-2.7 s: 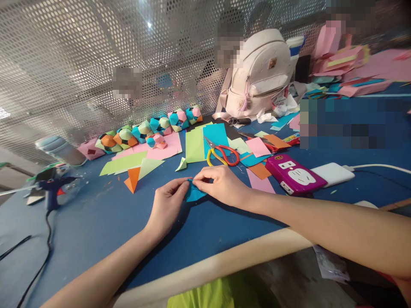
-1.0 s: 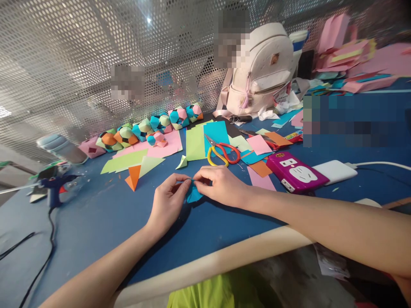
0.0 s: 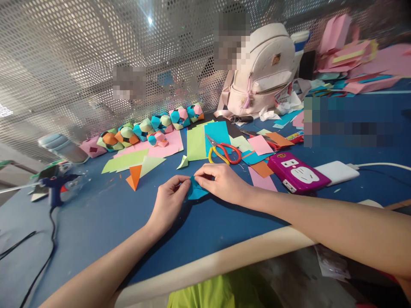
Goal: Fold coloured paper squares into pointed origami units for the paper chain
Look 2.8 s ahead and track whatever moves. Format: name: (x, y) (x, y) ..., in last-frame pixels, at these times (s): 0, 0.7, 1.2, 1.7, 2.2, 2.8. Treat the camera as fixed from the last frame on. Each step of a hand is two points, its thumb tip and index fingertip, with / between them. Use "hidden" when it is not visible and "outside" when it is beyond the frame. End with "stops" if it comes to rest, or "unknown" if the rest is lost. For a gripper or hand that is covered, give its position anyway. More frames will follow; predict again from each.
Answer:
right hand: (197, 178)/(195, 184) (198, 182)/(200, 187) (197, 182)/(201, 187) (197, 186)/(203, 189) stops

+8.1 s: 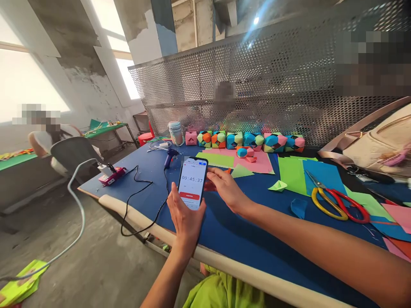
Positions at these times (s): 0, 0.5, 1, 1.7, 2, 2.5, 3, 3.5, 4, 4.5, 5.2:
black smartphone: (192, 182) (192, 182) (203, 184) (206, 185) (204, 186) (202, 186) (202, 188) (203, 189) (204, 189) (205, 188) (209, 189)
left hand: (199, 199)/(172, 182) (200, 198)/(172, 182) (209, 203)/(184, 180) (195, 202)/(185, 183) (201, 203)/(185, 183) (212, 209)/(186, 182) (211, 209)/(185, 187) (211, 210)/(187, 188) (212, 211)/(188, 187) (213, 210)/(190, 186) (216, 213)/(195, 184)
right hand: (204, 173)/(199, 173) (202, 183)/(196, 177) (208, 177)/(206, 177) (211, 197)/(207, 175) (213, 181)/(209, 174) (213, 181)/(207, 176) (212, 188)/(205, 179) (213, 187)/(207, 180) (216, 191)/(208, 180) (213, 195)/(209, 180) (221, 190)/(216, 182)

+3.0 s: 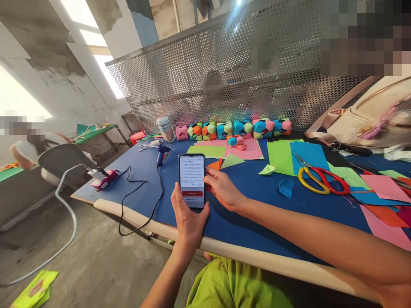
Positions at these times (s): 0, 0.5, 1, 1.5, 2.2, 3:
left hand: (204, 201)/(176, 182) (204, 201)/(177, 182) (205, 202)/(178, 181) (206, 201)/(180, 181) (210, 203)/(186, 178) (207, 202)/(182, 176)
right hand: (201, 180)/(194, 172) (202, 178)/(196, 173) (205, 183)/(197, 173) (203, 186)/(198, 173) (211, 181)/(206, 174) (209, 178)/(210, 176)

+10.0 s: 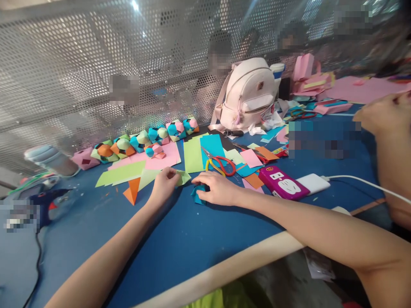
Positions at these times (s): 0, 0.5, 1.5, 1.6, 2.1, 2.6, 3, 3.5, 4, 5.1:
light green folded origami paper: (183, 178) (187, 198) (184, 206) (184, 203) (186, 204) (188, 205) (190, 209) (190, 208) (189, 211) (172, 196)
left hand: (179, 176)/(179, 176) (188, 193)/(186, 195) (183, 199)/(182, 198) (186, 203)/(183, 196) (186, 202)/(186, 201) (186, 201)/(189, 206) (188, 208)/(192, 207) (188, 210)/(190, 201) (188, 210)/(191, 206) (174, 195)/(176, 193)
right hand: (198, 190)/(192, 185) (188, 190)/(191, 197) (190, 203)/(198, 208) (190, 202)/(199, 207) (190, 200)/(201, 206) (189, 202)/(201, 209) (187, 204)/(198, 213) (190, 203)/(197, 209) (189, 205)/(192, 209) (205, 184)/(200, 183)

